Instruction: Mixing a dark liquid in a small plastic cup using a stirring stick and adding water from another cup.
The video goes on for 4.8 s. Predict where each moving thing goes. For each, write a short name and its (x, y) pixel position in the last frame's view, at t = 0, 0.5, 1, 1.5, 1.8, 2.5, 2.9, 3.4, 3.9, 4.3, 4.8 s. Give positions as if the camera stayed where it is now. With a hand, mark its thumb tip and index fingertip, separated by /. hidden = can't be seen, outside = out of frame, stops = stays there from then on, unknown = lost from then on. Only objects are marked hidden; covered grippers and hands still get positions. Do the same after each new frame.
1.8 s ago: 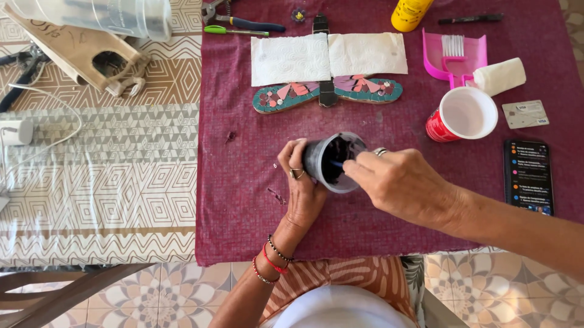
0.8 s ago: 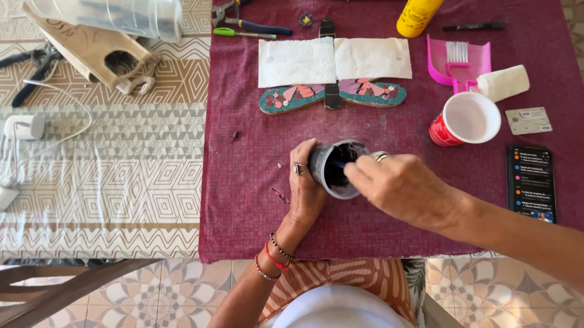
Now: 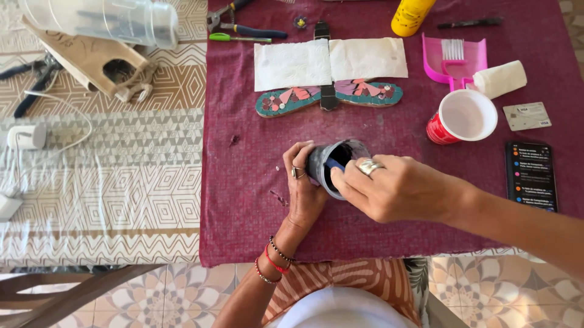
clear plastic cup with dark mixture: (338, 167) (337, 170) (327, 164) (329, 151) (329, 150) (336, 167) (339, 164) (329, 148) (328, 145) (337, 171) (338, 165)
blue-handled stirring spoon: (334, 165) (347, 181) (359, 168) (355, 165) (359, 165) (339, 167) (351, 175) (365, 162) (366, 154) (328, 166) (331, 159)
left hand: (334, 171)/(312, 146) (330, 165)/(304, 148) (327, 165)/(302, 146) (331, 170)/(304, 141) (332, 170)/(304, 142) (328, 167)/(306, 146) (316, 169)/(309, 143) (324, 166)/(297, 141) (328, 168)/(301, 140) (338, 174)/(316, 146) (338, 176)/(319, 146)
right hand: (350, 178)/(345, 177) (364, 185)/(351, 184) (389, 189)/(386, 177) (390, 191)/(389, 181) (393, 188)/(391, 181) (355, 171)/(349, 171) (361, 174)/(349, 172) (397, 173)/(387, 165) (404, 179)/(400, 164) (347, 176)/(342, 174) (351, 165)/(349, 171)

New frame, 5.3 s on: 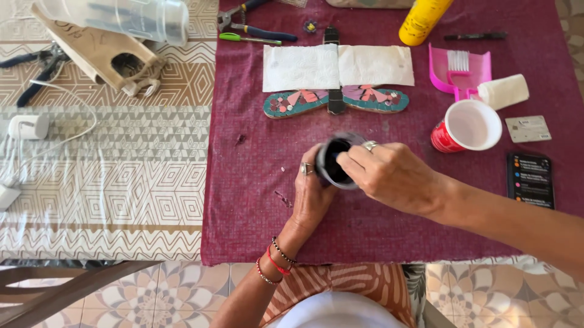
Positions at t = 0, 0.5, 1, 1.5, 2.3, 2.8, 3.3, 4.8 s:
clear plastic cup with dark mixture: (341, 161) (342, 162) (342, 167) (340, 169) (343, 170) (339, 173) (339, 171) (343, 168)
blue-handled stirring spoon: (338, 157) (341, 161) (336, 170) (340, 155) (339, 179) (340, 160) (336, 178) (340, 174)
right hand: (356, 163)/(351, 168) (367, 170)/(358, 171) (354, 174)/(344, 174) (361, 163)/(350, 161) (350, 186)/(345, 183) (356, 169)/(349, 168) (352, 184)/(347, 185) (357, 181)/(348, 178)

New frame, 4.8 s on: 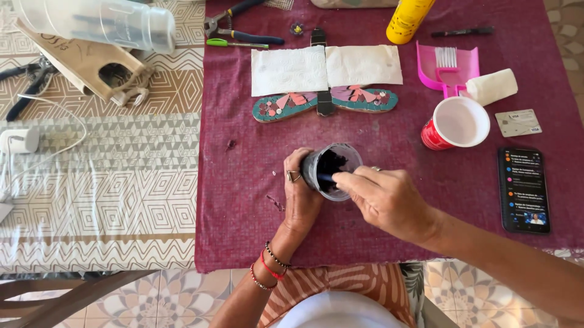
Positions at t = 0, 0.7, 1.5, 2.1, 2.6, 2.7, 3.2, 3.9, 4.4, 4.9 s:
clear plastic cup with dark mixture: (332, 170) (332, 175) (329, 171) (336, 174) (325, 162) (321, 156) (323, 157) (323, 158) (323, 158) (332, 170)
blue-handled stirring spoon: (327, 178) (328, 173) (338, 165) (343, 184) (356, 173) (357, 169) (362, 160) (365, 161) (365, 164) (347, 176)
right hand: (344, 184)/(335, 181) (343, 176)/(334, 176) (365, 180)/(352, 176) (354, 186)/(346, 185) (389, 180)/(378, 174) (393, 178)/(382, 170) (408, 181)/(401, 168) (416, 185)/(407, 175) (415, 194)/(409, 186) (372, 185)/(362, 174)

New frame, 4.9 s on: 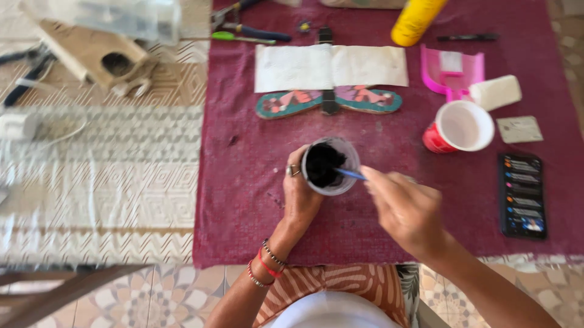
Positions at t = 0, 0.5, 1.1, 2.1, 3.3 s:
clear plastic cup with dark mixture: (329, 167) (327, 166) (334, 159) stops
red cup with white interior: (459, 128) (459, 128) (439, 122) (394, 120) (392, 116)
right hand: (371, 182)/(362, 171) (433, 140)/(516, 136) (397, 138)/(470, 101) (366, 136)/(431, 90) (367, 141)/(429, 86)

